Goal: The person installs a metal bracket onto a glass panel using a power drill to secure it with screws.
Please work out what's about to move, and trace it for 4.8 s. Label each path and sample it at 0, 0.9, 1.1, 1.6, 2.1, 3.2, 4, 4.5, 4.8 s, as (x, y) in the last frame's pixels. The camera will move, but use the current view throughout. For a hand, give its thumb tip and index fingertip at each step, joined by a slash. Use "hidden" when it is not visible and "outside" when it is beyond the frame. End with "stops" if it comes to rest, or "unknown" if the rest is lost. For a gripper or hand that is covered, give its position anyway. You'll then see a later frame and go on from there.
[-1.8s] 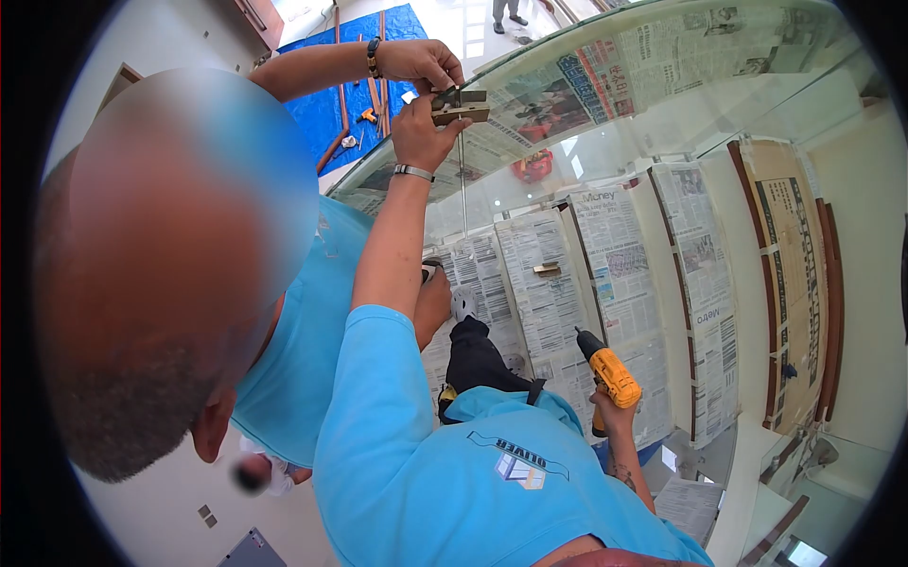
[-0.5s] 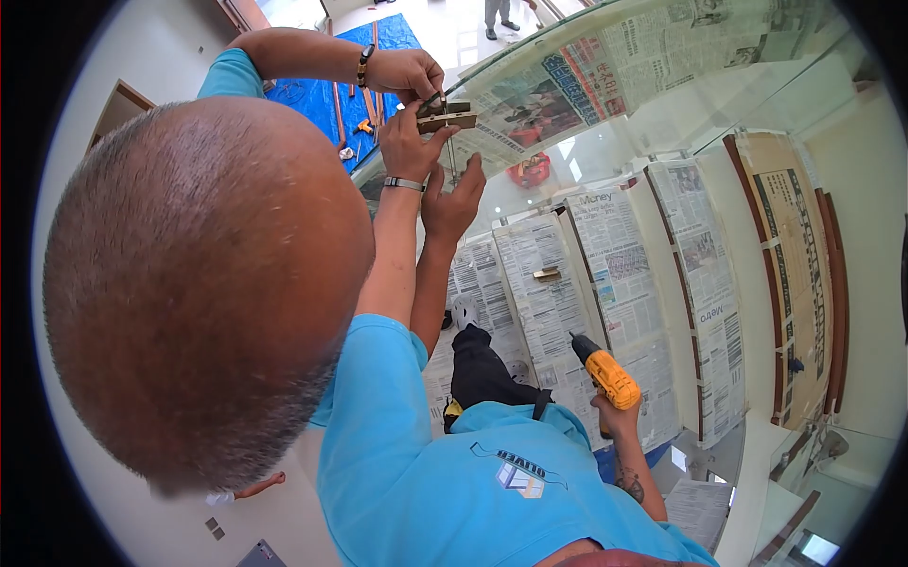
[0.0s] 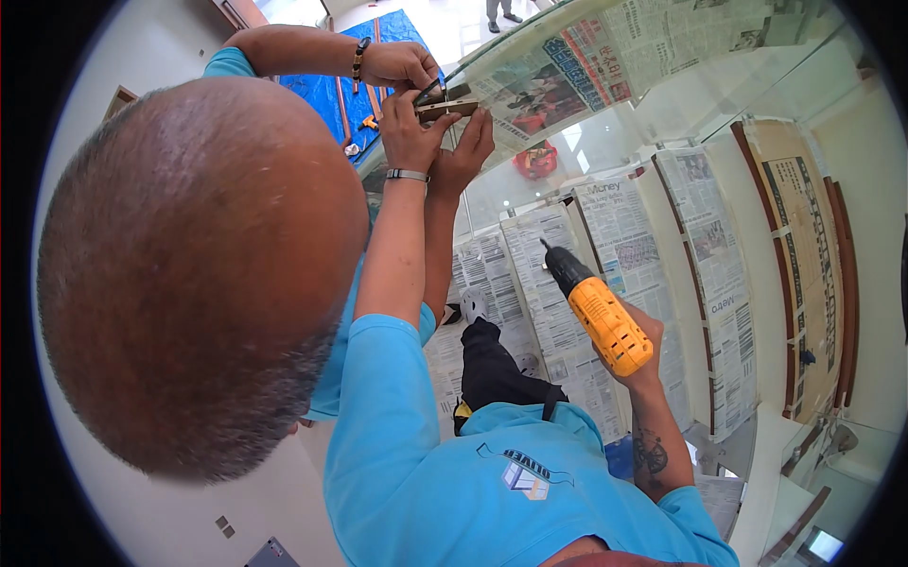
yellow and black cordless drill: (602, 315) (609, 325) (608, 327) (603, 328) (570, 279) (530, 238) (550, 221) (548, 222) (540, 230)
right hand: (593, 334)/(604, 299) (599, 341)/(611, 306) (600, 344)/(612, 309) (592, 346)/(602, 318) (562, 291)/(578, 254) (519, 249)/(535, 218) (536, 243)/(549, 215) (525, 245)/(557, 218) (526, 247)/(540, 217)

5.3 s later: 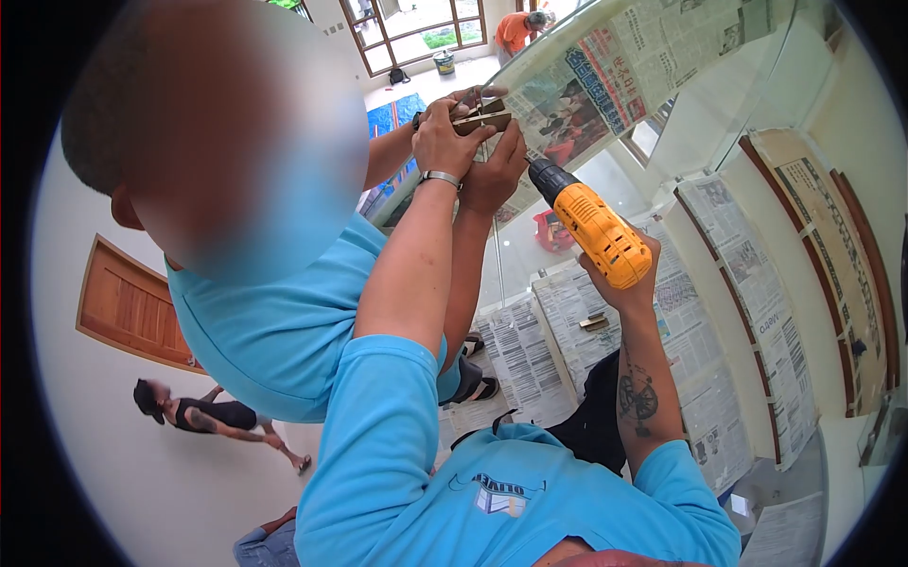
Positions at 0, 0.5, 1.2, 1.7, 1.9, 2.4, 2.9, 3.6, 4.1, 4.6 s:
yellow and black cordless drill: (593, 224) (589, 191) (567, 166) (583, 200) (586, 206) (590, 224) (604, 248) (609, 269) (605, 277) (608, 278)
brass metal bracket: (482, 123) (483, 122) (485, 126) (490, 134) (489, 137) (492, 141) (485, 144) stops
left hand: (491, 127)/(452, 103) (492, 132)/(450, 108) (489, 138)/(472, 116) (486, 147)/(481, 126) (486, 150)/(480, 129) (485, 152)/(481, 135) (480, 144)/(439, 117) (489, 147)/(436, 124) stops
right hand: (583, 248)/(595, 209) (577, 218)/(587, 179) (561, 196)/(569, 179) (569, 227)/(578, 204) (571, 233)/(581, 209) (575, 251)/(585, 230) (584, 273)/(595, 256) (591, 295)/(599, 279) (587, 303)/(598, 287) (591, 302)/(599, 286)

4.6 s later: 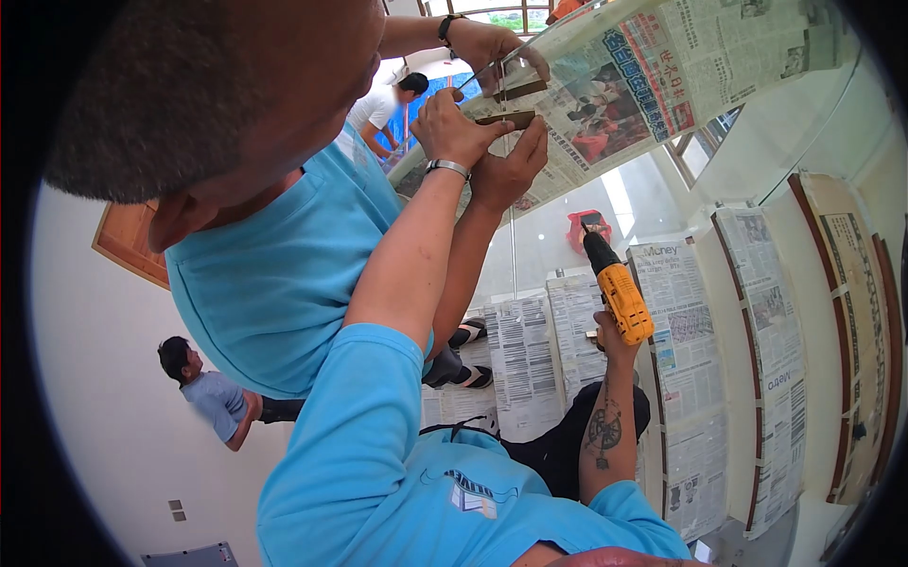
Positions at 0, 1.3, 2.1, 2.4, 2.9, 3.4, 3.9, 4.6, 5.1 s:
yellow and black cordless drill: (619, 293) (624, 269) (569, 175) (563, 183) (556, 184) (559, 185) (549, 191) stops
left hand: (509, 124)/(457, 98) (508, 127)/(454, 99) (509, 128)/(455, 97) (509, 129)/(447, 96) (505, 127)/(457, 99) (505, 130)/(453, 101) (504, 130)/(452, 102) (502, 130)/(453, 98) (516, 142)/(462, 97)
right hand: (594, 316)/(607, 300) (594, 296)/(607, 284) (556, 204)/(571, 179) (551, 209)/(568, 179) (545, 207)/(558, 175) (552, 212)/(566, 184) (537, 215)/(555, 173) (544, 222)/(561, 178) (545, 220)/(558, 178)

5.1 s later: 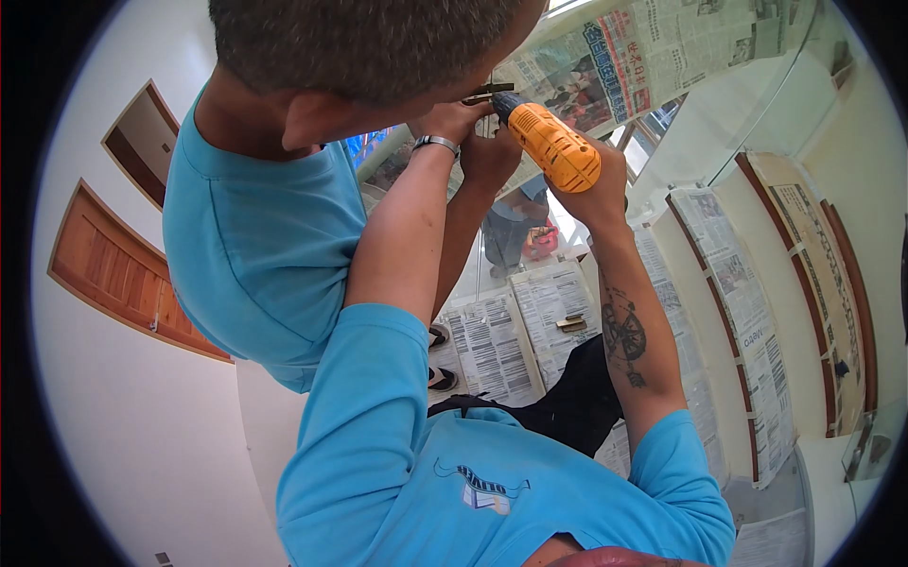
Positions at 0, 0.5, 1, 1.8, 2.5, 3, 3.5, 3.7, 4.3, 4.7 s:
yellow and black cordless drill: (549, 143) (552, 146) (556, 151) (560, 142) (560, 148) (560, 154) (559, 154) (558, 156) stops
right hand: (543, 163)/(553, 127) (546, 167)/(555, 130) (546, 169)/(554, 134) (550, 160)/(559, 124) (545, 163)/(558, 127) (549, 171)/(562, 136) stops

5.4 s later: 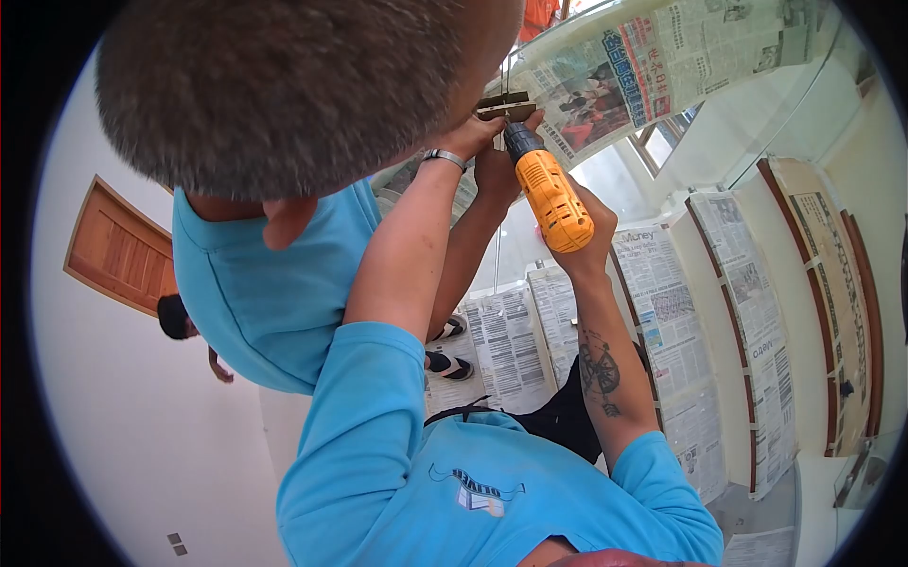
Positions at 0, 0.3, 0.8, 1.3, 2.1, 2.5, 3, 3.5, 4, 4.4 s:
yellow and black cordless drill: (550, 191) (555, 192) (553, 195) (552, 196) (550, 199) (545, 199) (541, 200) (539, 203) (536, 205) (532, 207)

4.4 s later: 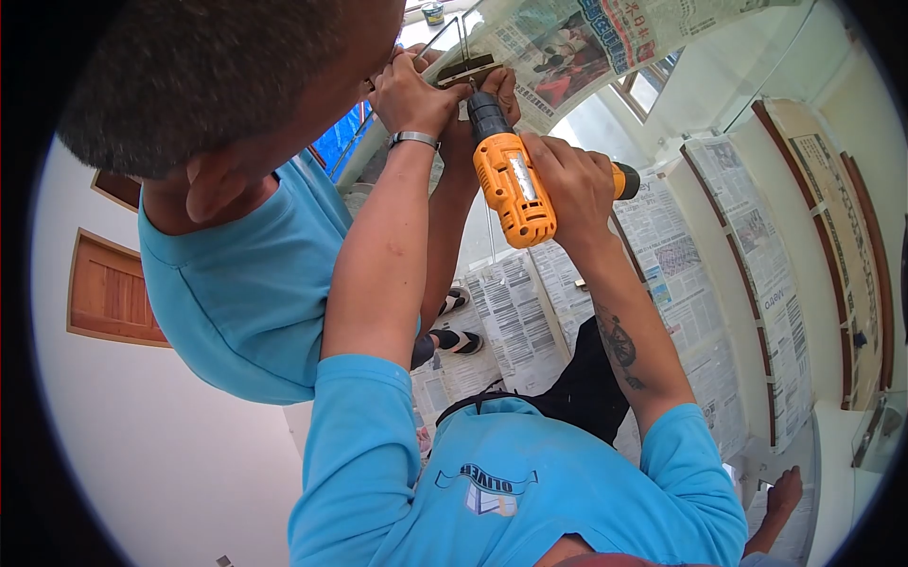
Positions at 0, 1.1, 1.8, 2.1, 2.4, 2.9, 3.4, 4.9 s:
right hand: (525, 170)/(529, 132) (524, 170)/(524, 132) (524, 170)/(521, 133) (523, 171)/(522, 134) (525, 169)/(521, 134) (524, 169)/(519, 134) (524, 169)/(520, 134) (509, 178)/(520, 134)

